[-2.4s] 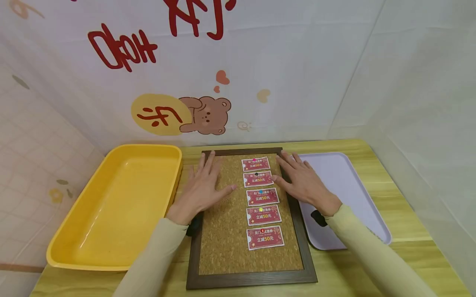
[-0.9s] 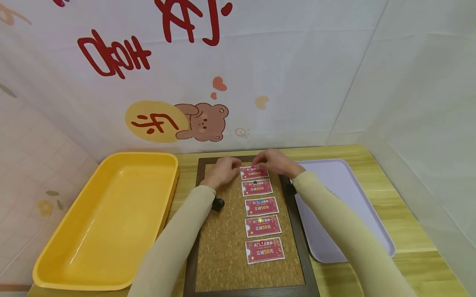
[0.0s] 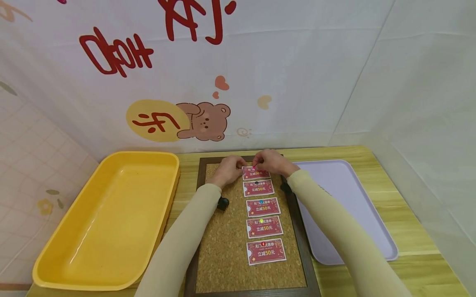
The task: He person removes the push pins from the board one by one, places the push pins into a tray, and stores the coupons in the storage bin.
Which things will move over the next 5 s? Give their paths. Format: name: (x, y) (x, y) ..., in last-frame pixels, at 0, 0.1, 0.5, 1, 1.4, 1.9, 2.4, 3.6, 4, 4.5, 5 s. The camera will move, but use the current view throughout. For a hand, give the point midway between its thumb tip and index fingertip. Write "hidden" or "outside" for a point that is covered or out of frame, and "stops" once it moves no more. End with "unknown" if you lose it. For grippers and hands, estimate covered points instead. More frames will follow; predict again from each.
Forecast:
red paper coupon: (256, 172) (256, 172) (256, 173) (256, 173) (256, 174) (255, 173) (256, 173) (256, 174) (254, 175) (255, 171) (247, 165)
pink push pin: (254, 167) (255, 168) (255, 167) (254, 168) (254, 168) (254, 167) (254, 167) (255, 168) (260, 166) (263, 162) (268, 165)
left hand: (245, 169) (245, 168) (246, 168) (245, 170) (245, 171) (245, 171) (244, 171) (244, 172) (245, 168) (245, 163) (234, 155)
right hand: (254, 168) (255, 168) (255, 168) (254, 169) (255, 169) (256, 168) (255, 168) (256, 171) (261, 167) (263, 164) (271, 166)

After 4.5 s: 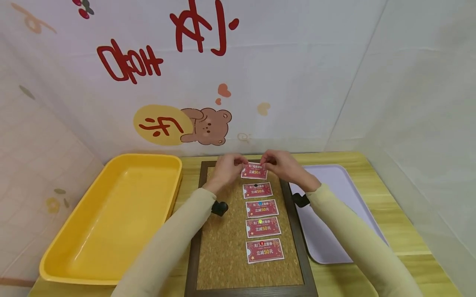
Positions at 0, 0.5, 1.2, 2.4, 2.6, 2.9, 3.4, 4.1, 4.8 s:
red paper coupon: (254, 171) (248, 165) (226, 171) (162, 177) (155, 178) (154, 178) (155, 179) (149, 187) (148, 192)
pink push pin: (263, 163) (267, 165) (291, 170) (307, 173) (309, 174) (309, 174) (308, 174) (304, 178) (302, 177)
left hand: (246, 164) (235, 156) (209, 161) (149, 166) (143, 168) (140, 169) (140, 172) (133, 182) (133, 182)
right hand: (262, 165) (270, 166) (292, 171) (310, 174) (311, 174) (311, 174) (310, 174) (306, 179) (307, 177)

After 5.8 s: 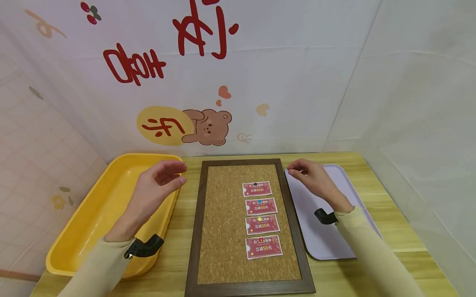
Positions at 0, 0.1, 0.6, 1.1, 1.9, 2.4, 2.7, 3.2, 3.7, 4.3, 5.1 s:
left hand: (184, 173) (192, 177) (220, 179) (236, 177) (241, 183) (245, 184) stops
right hand: (289, 171) (287, 172) (272, 178) (263, 180) (256, 183) stops

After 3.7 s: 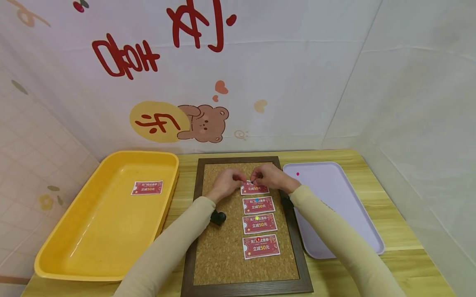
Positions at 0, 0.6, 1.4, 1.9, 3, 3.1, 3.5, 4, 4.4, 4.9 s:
red paper coupon: (254, 187) (254, 187) (255, 187) (254, 188) (255, 188) (255, 187) (254, 187) (252, 184) (251, 183) (238, 181)
black push pin: (252, 181) (252, 181) (253, 181) (253, 181) (254, 181) (255, 181) (256, 177) (261, 172) (266, 170) (278, 168)
left hand: (244, 183) (244, 183) (244, 183) (244, 183) (244, 182) (244, 182) (243, 179) (241, 176) (238, 173) (223, 171)
right hand: (253, 183) (253, 183) (253, 182) (253, 183) (255, 183) (255, 183) (257, 178) (262, 172) (267, 171) (279, 169)

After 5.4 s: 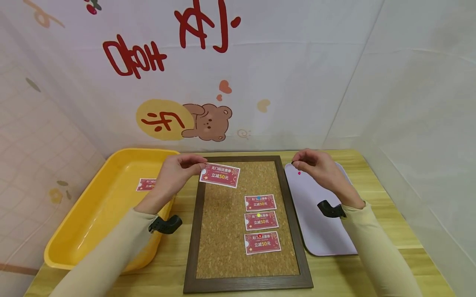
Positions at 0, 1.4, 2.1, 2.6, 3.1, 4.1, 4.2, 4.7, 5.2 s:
red paper coupon: (219, 175) (154, 175) (147, 183) (148, 187) (148, 193) (147, 198) stops
black push pin: (293, 163) (309, 168) (309, 171) (307, 173) (304, 179) stops
left hand: (204, 165) (136, 166) (130, 175) (132, 182) (134, 187) (129, 181) (130, 176) (143, 164) (182, 169)
right hand: (294, 164) (313, 169) (311, 172) (308, 174) (307, 180) (307, 176) (306, 173) (302, 171) (294, 177)

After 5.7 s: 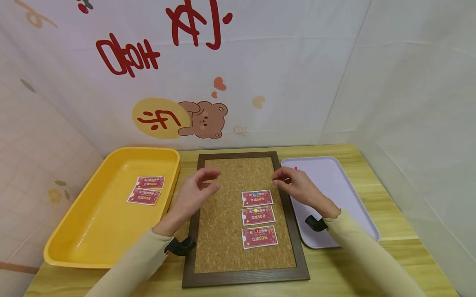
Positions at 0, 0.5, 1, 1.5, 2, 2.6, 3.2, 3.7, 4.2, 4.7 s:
left hand: (218, 180) (236, 189) (240, 191) (244, 196) stops
right hand: (274, 182) (263, 188) (256, 194) stops

